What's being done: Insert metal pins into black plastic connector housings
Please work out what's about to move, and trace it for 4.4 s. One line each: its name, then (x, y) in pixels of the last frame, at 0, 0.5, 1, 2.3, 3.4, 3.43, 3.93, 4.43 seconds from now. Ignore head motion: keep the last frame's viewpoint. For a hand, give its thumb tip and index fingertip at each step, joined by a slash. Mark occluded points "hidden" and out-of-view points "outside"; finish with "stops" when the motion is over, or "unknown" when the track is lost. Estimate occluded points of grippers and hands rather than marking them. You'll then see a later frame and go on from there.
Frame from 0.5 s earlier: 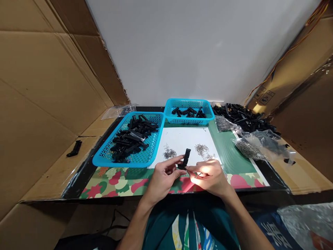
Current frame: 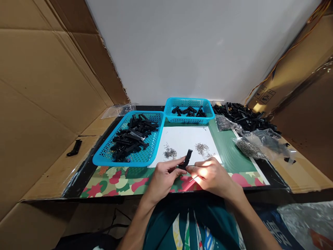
black plastic connector housing: (187, 160) (187, 157) (184, 160) (180, 160) hidden hidden hidden hidden
left hand: (184, 168)/(187, 156) (184, 161)/(189, 156) (184, 161)/(184, 158) (180, 162)/(185, 162) (174, 154)/(171, 141) (173, 155)/(172, 143) (160, 158)/(166, 155) (131, 142)/(129, 143)
right hand: (193, 168)/(188, 174) (191, 162)/(183, 162) (192, 157)/(188, 159) (183, 152)/(184, 159) (195, 119)/(194, 121) (195, 115)/(194, 116) (206, 112)/(203, 112) (197, 108)/(198, 104)

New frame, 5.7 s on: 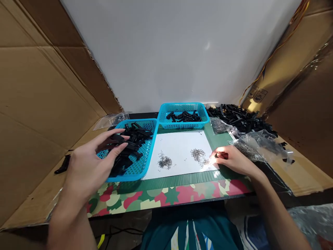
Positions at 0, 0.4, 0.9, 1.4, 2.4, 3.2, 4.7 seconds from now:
black plastic connector housing: (119, 140) (169, 172) (183, 168) (181, 168) (180, 169) (184, 172) (185, 173)
left hand: (127, 140)/(122, 130) (176, 169)/(174, 173) (184, 168)/(180, 172) (183, 170)/(186, 174) (182, 172)/(185, 176) (186, 175)/(188, 166) (187, 176)/(187, 167)
right hand: (216, 159)/(217, 163) (216, 160)/(223, 165) (202, 163)/(204, 170) (189, 170)/(190, 175) (189, 170)/(185, 173) (193, 165)/(194, 171) (195, 159)/(188, 160)

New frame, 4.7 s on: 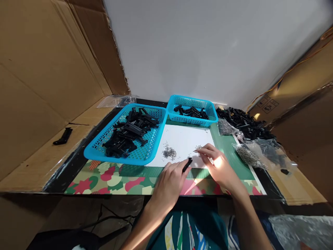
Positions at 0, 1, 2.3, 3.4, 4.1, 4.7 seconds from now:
black plastic connector housing: (187, 165) (185, 162) (183, 156) (187, 162) (184, 157) (186, 168)
thin metal rod tool: (197, 151) hidden hidden hidden hidden (196, 159)
left hand: (189, 169)/(190, 160) (186, 165)/(190, 154) (186, 164)/(189, 168) (191, 167)/(187, 174) (184, 164)/(187, 169) (187, 172)/(190, 166)
right hand: (200, 153)/(193, 153) (202, 154)/(199, 155) (190, 165)/(189, 171) (191, 168)/(190, 173) (194, 164)/(194, 169) (195, 162)/(195, 166)

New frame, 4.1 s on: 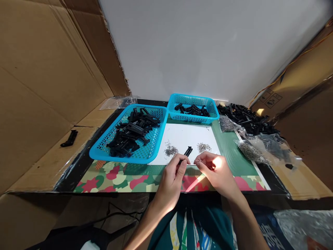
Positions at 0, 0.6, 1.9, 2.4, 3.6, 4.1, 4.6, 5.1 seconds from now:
black plastic connector housing: (186, 154) (189, 164) (191, 165) stops
thin metal rod tool: hidden (198, 156) (198, 147) (199, 155) (204, 146) (198, 155) (197, 160) (207, 145)
left hand: (186, 160)/(189, 166) (189, 169)/(192, 163) (192, 171)/(194, 165) stops
right hand: (196, 161)/(196, 166) (197, 159)/(197, 162) (199, 149)/(196, 153) (197, 156)/(197, 162) (197, 147)/(199, 152) (197, 156)/(197, 161) (200, 159)/(198, 166) (205, 150)/(199, 151)

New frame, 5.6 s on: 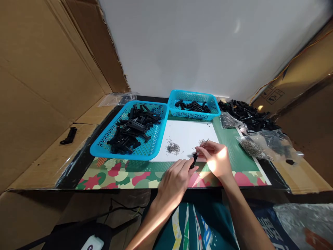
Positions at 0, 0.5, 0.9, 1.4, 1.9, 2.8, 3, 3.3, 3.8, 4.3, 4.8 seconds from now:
black plastic connector housing: (194, 161) (191, 162) (182, 152) (172, 148) (172, 147) (172, 144) (174, 145) (181, 147) (184, 150) (183, 152) (187, 155)
thin metal rod tool: (204, 144) (206, 142) (200, 141) hidden hidden (201, 157) (204, 160) (209, 166) (211, 183) (217, 172) (215, 188)
left hand: (195, 167)/(195, 161) (193, 165)/(195, 159) (183, 159)/(187, 157) (173, 158)/(178, 159) (175, 157)/(180, 161) (183, 156)/(182, 156) (185, 158)/(182, 158) (190, 161)/(187, 162) (186, 162)/(186, 169) (181, 163)/(186, 165) (179, 169)/(185, 165)
right hand: (196, 147)/(199, 152) (200, 144)/(201, 150) (195, 144)/(196, 147) (184, 149)/(182, 152) (186, 150)/(186, 153) (187, 156)/(185, 157) (187, 158)/(186, 161) (187, 163)/(189, 167) (192, 167)/(189, 168) (198, 165)/(195, 169) (199, 168)/(191, 168)

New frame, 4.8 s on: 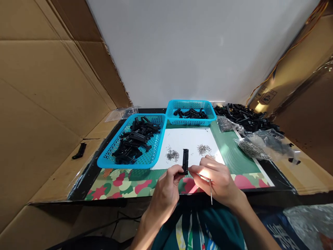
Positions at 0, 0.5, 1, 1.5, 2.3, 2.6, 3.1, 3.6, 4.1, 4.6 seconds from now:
thin metal rod tool: (211, 192) (208, 199) (204, 196) (205, 195) (200, 192) (200, 184) (203, 180) (206, 171) (197, 166) (193, 158)
left hand: (178, 175)/(183, 171) (178, 175)/(186, 176) (176, 174)/(185, 176) (178, 175)/(186, 177) (177, 174)/(185, 178) (177, 173)/(185, 176) (179, 171)/(185, 176) (186, 168)/(180, 168) (183, 165)/(184, 165) (185, 166)/(187, 162)
right hand: (195, 173)/(188, 173) (198, 175)/(194, 186) (195, 174)/(195, 186) (197, 176)/(196, 183) (190, 176)/(195, 181) (190, 173)/(191, 174) (192, 168)/(191, 175) (193, 163)/(190, 166) (190, 160)/(189, 164) (198, 146)/(190, 146)

